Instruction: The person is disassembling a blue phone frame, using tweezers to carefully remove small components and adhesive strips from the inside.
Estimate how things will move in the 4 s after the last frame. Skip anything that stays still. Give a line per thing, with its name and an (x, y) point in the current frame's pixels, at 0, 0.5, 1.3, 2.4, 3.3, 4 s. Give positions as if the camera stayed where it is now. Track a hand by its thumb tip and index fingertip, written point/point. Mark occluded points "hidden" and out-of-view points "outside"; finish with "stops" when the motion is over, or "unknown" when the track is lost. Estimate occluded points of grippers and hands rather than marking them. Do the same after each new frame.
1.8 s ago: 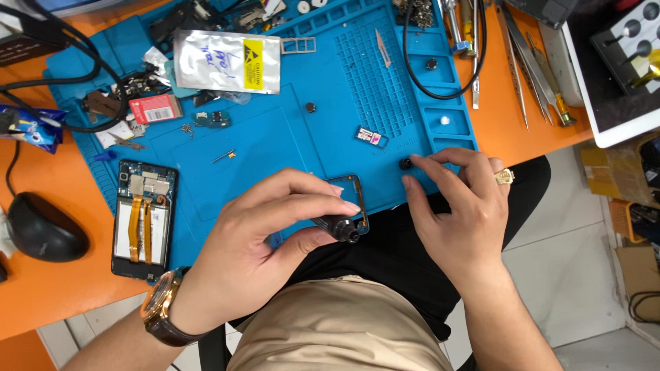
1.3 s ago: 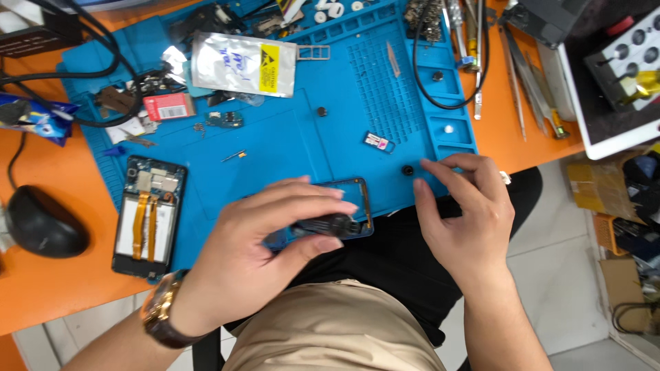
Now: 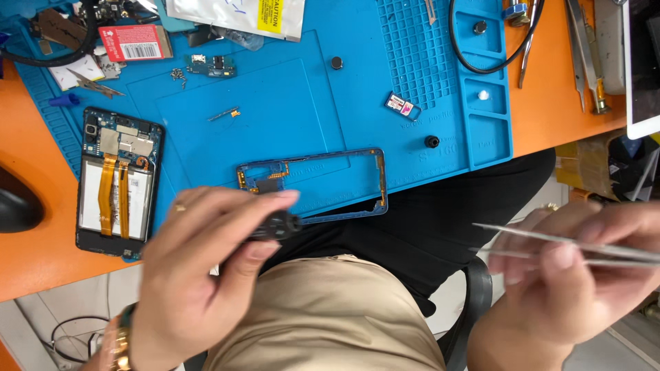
black glue bottle: (270, 226) (344, 255) (339, 261) (343, 267) (338, 271) (337, 247)
steel tweezers: (583, 250) (530, 319) (516, 318) (509, 320) (490, 263) (514, 272)
left hand: (270, 243)/(286, 197) (326, 250)/(365, 224) (322, 258)/(371, 235) (331, 262)/(371, 240) (344, 271)/(373, 252) (321, 231)/(332, 214)
right hand: (561, 247)/(584, 237) (495, 318)/(509, 276) (462, 299)/(483, 272) (486, 308)/(497, 273) (483, 256)/(478, 248) (499, 262)/(497, 250)

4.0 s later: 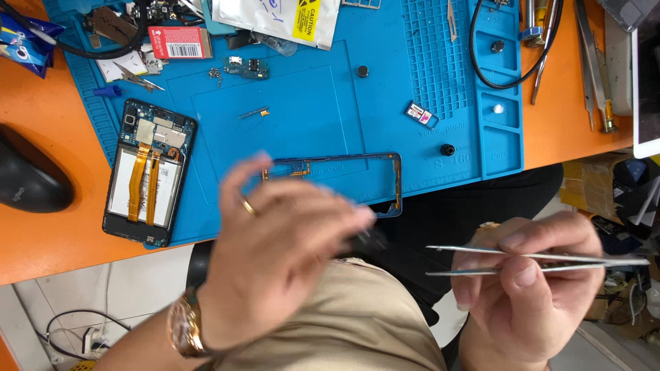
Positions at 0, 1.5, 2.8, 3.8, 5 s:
black glue bottle: (361, 242) (316, 102) (304, 103) stops
steel tweezers: (538, 262) (519, 187) (548, 188) (490, 288) (446, 329)
blue phone frame: (332, 187) (332, 187) (332, 187) (339, 297) (368, 320)
left hand: (344, 227)/(359, 211) (328, 109)/(318, 86) (290, 244)/(252, 145) (279, 345)/(317, 212) (303, 355)/(356, 255)
right hand: (517, 262)/(513, 253) (488, 168)/(505, 167) (554, 188)/(545, 180) (510, 305)/(493, 275) (426, 361)/(415, 289)

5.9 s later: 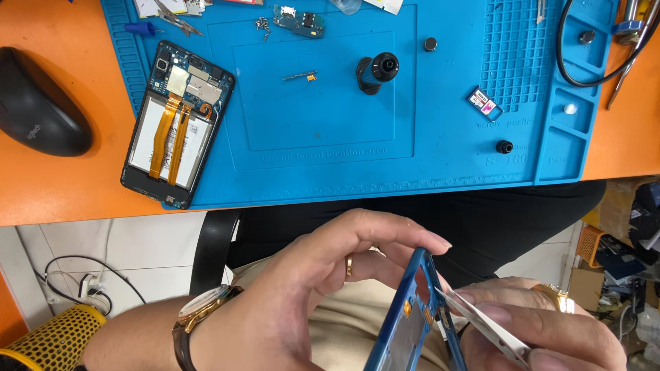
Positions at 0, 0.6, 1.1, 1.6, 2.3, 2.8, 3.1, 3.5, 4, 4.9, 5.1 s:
steel tweezers: (493, 332) (491, 335) (494, 323) (489, 320) (489, 315) (491, 317) (491, 317) (499, 316) (499, 313) (607, 295) outside
blue phone frame: (418, 319) (413, 316) (412, 310) (421, 307) (421, 313) (424, 315) (423, 313) (423, 312) (430, 316) (428, 355) (461, 362)
left hand: outside/(437, 249) (341, 370)/(431, 239) (358, 365)/(427, 231) (397, 245)/(433, 231) outside/(432, 235) outside/(433, 235) outside/(431, 232) outside/(429, 228) outside/(433, 233) outside/(398, 260) outside/(413, 300)
right hand: (531, 351)/(490, 308) (515, 363)/(493, 304) (476, 321)/(498, 313) (524, 334)/(474, 285) (526, 326)/(469, 277) (528, 329)/(478, 281) (530, 337)/(488, 304) (514, 342)/(489, 300) (532, 322)/(470, 273) outside/(617, 321) (584, 340)/(538, 290)

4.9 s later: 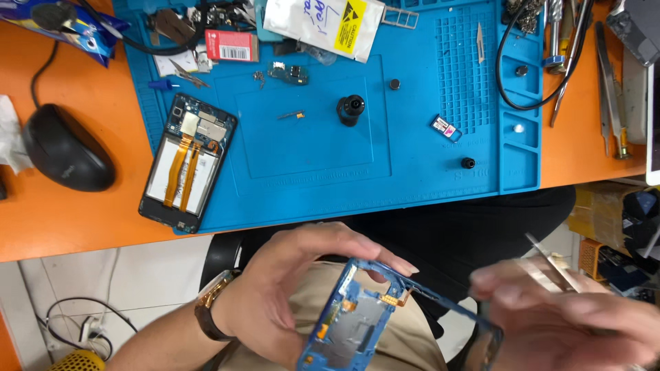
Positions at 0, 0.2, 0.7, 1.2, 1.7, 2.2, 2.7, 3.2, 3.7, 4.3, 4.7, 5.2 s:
steel tweezers: (557, 280) (629, 314) (551, 315) (538, 309) (501, 262) (401, 189) (423, 196) (432, 205) (433, 214) (432, 226) (440, 233) (441, 236)
blue phone frame: (397, 325) (431, 331) (426, 335) (416, 331) (386, 264) (348, 194) (333, 190) (347, 186) (355, 187) (343, 181) stops
tiny blue side button: hidden hidden hidden hidden hidden hidden hidden hidden hidden (375, 222) (389, 245) (388, 243)
left hand: (327, 364)/(368, 250) (339, 370)/(382, 280) (359, 370)/(398, 310) outside/(395, 297) (339, 335)/(346, 211) (316, 232)/(305, 160) (302, 171)/(296, 179) (320, 161)/(310, 172) (324, 163)/(317, 174) (363, 206)/(362, 217) (368, 241)/(380, 239) (371, 239)/(380, 237)
right hand: (619, 355)/(568, 303) (558, 331)/(513, 289) (423, 330)/(453, 301) (429, 315)/(445, 295) (421, 338)/(443, 239) (352, 231)/(366, 171) (382, 221)/(388, 183) (392, 218)/(395, 194) (395, 219)/(393, 201) (384, 223)/(389, 224) (395, 243)/(396, 242) (391, 246)/(398, 238)

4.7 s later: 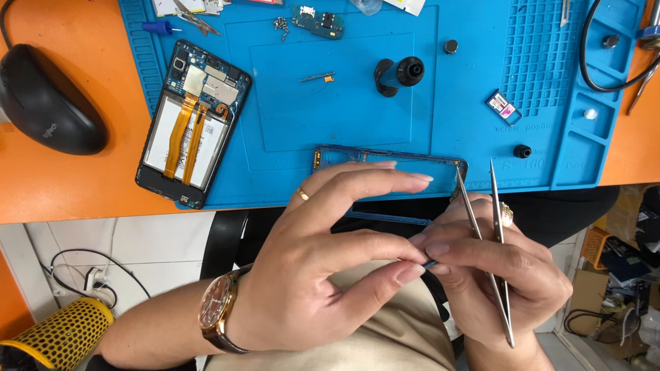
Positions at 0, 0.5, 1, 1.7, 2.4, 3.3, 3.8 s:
steel tweezers: (492, 253) (491, 254) (538, 323) (468, 319) (476, 312) (486, 323) (462, 324)
tiny blue side button: (429, 264) (427, 260) (422, 242) (437, 264) (443, 272) (437, 263) (439, 266)
left hand: (410, 263)/(421, 258) (411, 258)/(421, 254) (409, 240)/(411, 238) (428, 266)/(435, 266) (424, 269)/(437, 268) (420, 261)/(431, 261) (422, 265)/(428, 265)
right hand: (434, 258)/(434, 255) (427, 259)/(435, 249) (557, 319)/(466, 312) (451, 337)/(481, 337) (471, 334)/(497, 326) (485, 362)/(506, 335) (444, 332)/(478, 337)

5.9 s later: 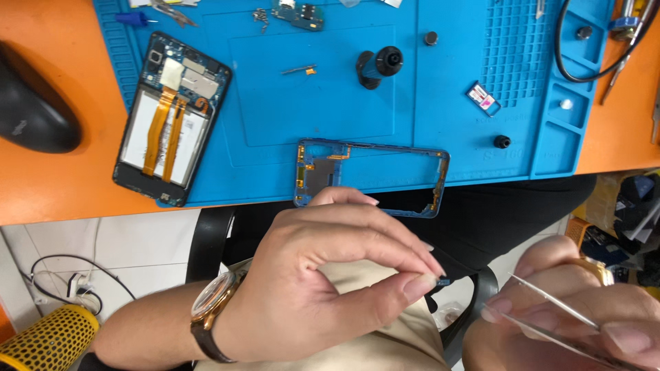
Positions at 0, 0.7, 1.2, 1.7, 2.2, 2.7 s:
steel tweezers: (572, 328) (518, 331) (517, 330) (520, 328) stops
tiny blue side button: (442, 281) (452, 296) (451, 296) (450, 293) stops
left hand: (431, 282)/(427, 282) (439, 301)/(436, 296) (439, 299)/(431, 297) (438, 297)/(433, 296) (438, 298)/(432, 295) (435, 293)/(431, 292)
right hand: (610, 361)/(598, 331) (478, 356)/(559, 341) (481, 366)/(562, 340) (482, 340)/(569, 341) (531, 341)/(568, 337) (513, 336)/(564, 334)

